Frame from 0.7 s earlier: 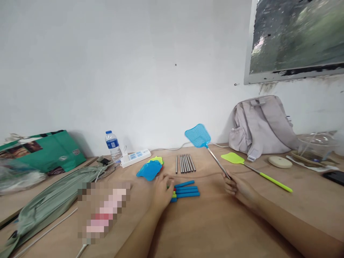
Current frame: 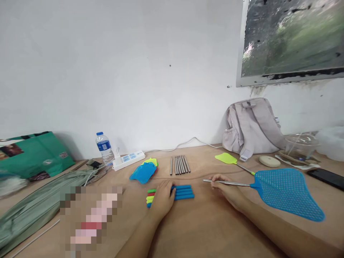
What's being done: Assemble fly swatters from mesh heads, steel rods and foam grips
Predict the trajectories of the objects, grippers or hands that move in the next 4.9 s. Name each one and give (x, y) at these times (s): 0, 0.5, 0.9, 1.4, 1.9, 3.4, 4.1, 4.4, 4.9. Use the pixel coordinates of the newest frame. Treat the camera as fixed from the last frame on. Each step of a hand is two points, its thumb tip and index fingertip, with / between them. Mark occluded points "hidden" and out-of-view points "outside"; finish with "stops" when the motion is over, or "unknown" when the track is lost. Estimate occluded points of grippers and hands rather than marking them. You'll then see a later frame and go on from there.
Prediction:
blue mesh swatter head: (288, 192) (282, 190) (283, 190) (262, 188) (262, 191) (236, 173) (251, 164) (261, 169) (269, 152)
telescopic steel rod: (227, 183) (226, 186) (226, 190) (227, 197) (229, 199) (203, 190) (206, 181) (215, 188) (218, 181)
blue foam grip: (182, 187) (184, 185) (188, 190) (202, 204) (205, 208) (174, 209) (176, 207) (177, 206) hidden
left hand: (174, 189)/(176, 189) (176, 186)/(178, 184) (180, 191)/(183, 188) (195, 204)/(202, 197) (200, 208)/(208, 205) (185, 205)/(192, 203) (186, 193)/(185, 196) (194, 199)/(195, 199) (192, 197)/(191, 208)
right hand: (212, 184)/(213, 183) (218, 185)/(215, 183) (217, 189)/(214, 188) (213, 184)/(200, 188) (211, 187)/(199, 196) (213, 178)/(223, 184) (224, 165)/(234, 172) (214, 174)/(216, 185) (232, 162)/(234, 169)

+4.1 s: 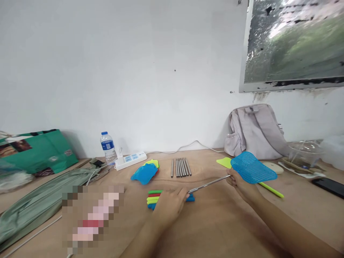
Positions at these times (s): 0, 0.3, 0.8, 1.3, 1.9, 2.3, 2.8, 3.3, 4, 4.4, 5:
blue mesh swatter head: (253, 168) (263, 174) (271, 157) (299, 154) (308, 154) (311, 157) (328, 175) (329, 166) (329, 166) (333, 170) (333, 168)
telescopic steel rod: (207, 184) (216, 191) (219, 184) (225, 178) (220, 175) (219, 176) (229, 184) (224, 178) stops
blue foam grip: (176, 208) (177, 207) hidden hidden hidden hidden (159, 191) (150, 185) (146, 186) (140, 185) (137, 185)
left hand: (186, 195)/(185, 198) (195, 201)/(195, 202) (193, 199)/(191, 210) (183, 195)/(181, 199) (168, 189)/(168, 194) (168, 187)/(166, 189) (176, 191)/(173, 196) (164, 186)/(162, 191) (161, 187)/(158, 191) (157, 186)/(154, 190) (152, 184)/(149, 190)
right hand: (225, 169)/(236, 176) (216, 177)/(217, 189) (234, 166)/(235, 173) unknown

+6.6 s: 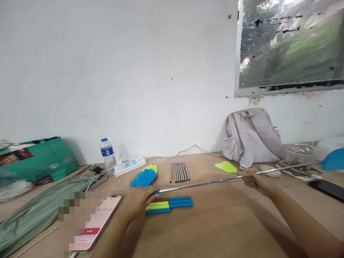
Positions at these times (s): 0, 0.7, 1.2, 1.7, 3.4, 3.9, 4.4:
blue mesh swatter head: (334, 160) (320, 157) (312, 158) (274, 165) (289, 189) (272, 186) (265, 182)
telescopic steel rod: (228, 179) (221, 169) (216, 170) (186, 177) (188, 190) (186, 190) (185, 187)
blue foam grip: hidden (139, 181) (133, 181) (109, 186) (91, 198) (99, 196) (106, 193)
right hand: (241, 172)/(253, 181) (247, 162)/(251, 171) (241, 164)/(244, 173) (246, 166)/(247, 167) (275, 179)/(279, 178) (260, 178)/(260, 175) (257, 177)/(257, 172)

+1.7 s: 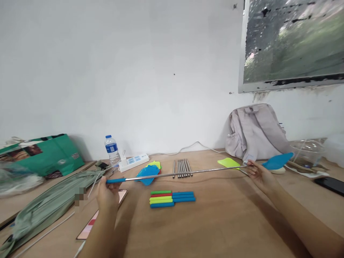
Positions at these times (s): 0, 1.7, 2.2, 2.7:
blue mesh swatter head: (278, 161) (293, 184) (275, 181) (269, 177)
telescopic steel rod: (189, 173) (191, 185) (190, 185) (188, 182)
blue foam grip: (114, 181) (98, 191) (106, 190) (113, 187)
left hand: (107, 175)/(109, 182) (87, 186)/(89, 195) (98, 184)/(98, 193) (104, 181)/(106, 191)
right hand: (249, 162)/(250, 163) (279, 175)/(283, 174) (263, 173)/(263, 171) (260, 173)/(261, 168)

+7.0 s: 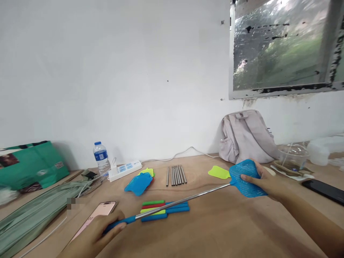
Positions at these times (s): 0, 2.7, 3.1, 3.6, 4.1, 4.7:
blue mesh swatter head: (248, 178) (235, 201) (224, 207) (222, 207) (173, 146) (210, 144)
telescopic steel rod: (184, 200) (188, 206) (189, 211) (188, 211) (169, 176) (210, 176)
blue foam grip: (119, 224) hidden (166, 214) (166, 214) (167, 198) (211, 199)
right hand: (239, 174)/(239, 163) (226, 199)/(226, 198) (217, 204)/(215, 202) (215, 204)/(216, 204) (205, 203)/(200, 200) (208, 189)/(207, 198)

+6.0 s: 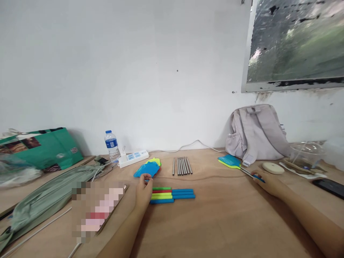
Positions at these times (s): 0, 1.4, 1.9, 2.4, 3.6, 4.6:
blue foam grip: (260, 179) (266, 183) stops
blue mesh swatter head: (147, 170) (146, 170) (146, 168) (150, 165) (170, 194) (173, 198)
telescopic steel rod: (190, 166) (191, 167) (200, 159) (213, 170) (206, 192) (208, 197)
left hand: (151, 178)/(150, 177) (147, 182)/(149, 170) (144, 174)/(148, 169) (145, 170)/(147, 167) (166, 179)/(166, 181) (170, 183)/(170, 182)
right hand: (254, 179)/(250, 176) (194, 175)/(195, 176) (203, 164)/(204, 164) (207, 176)/(208, 174) (211, 199)/(209, 198) (211, 202)/(210, 206)

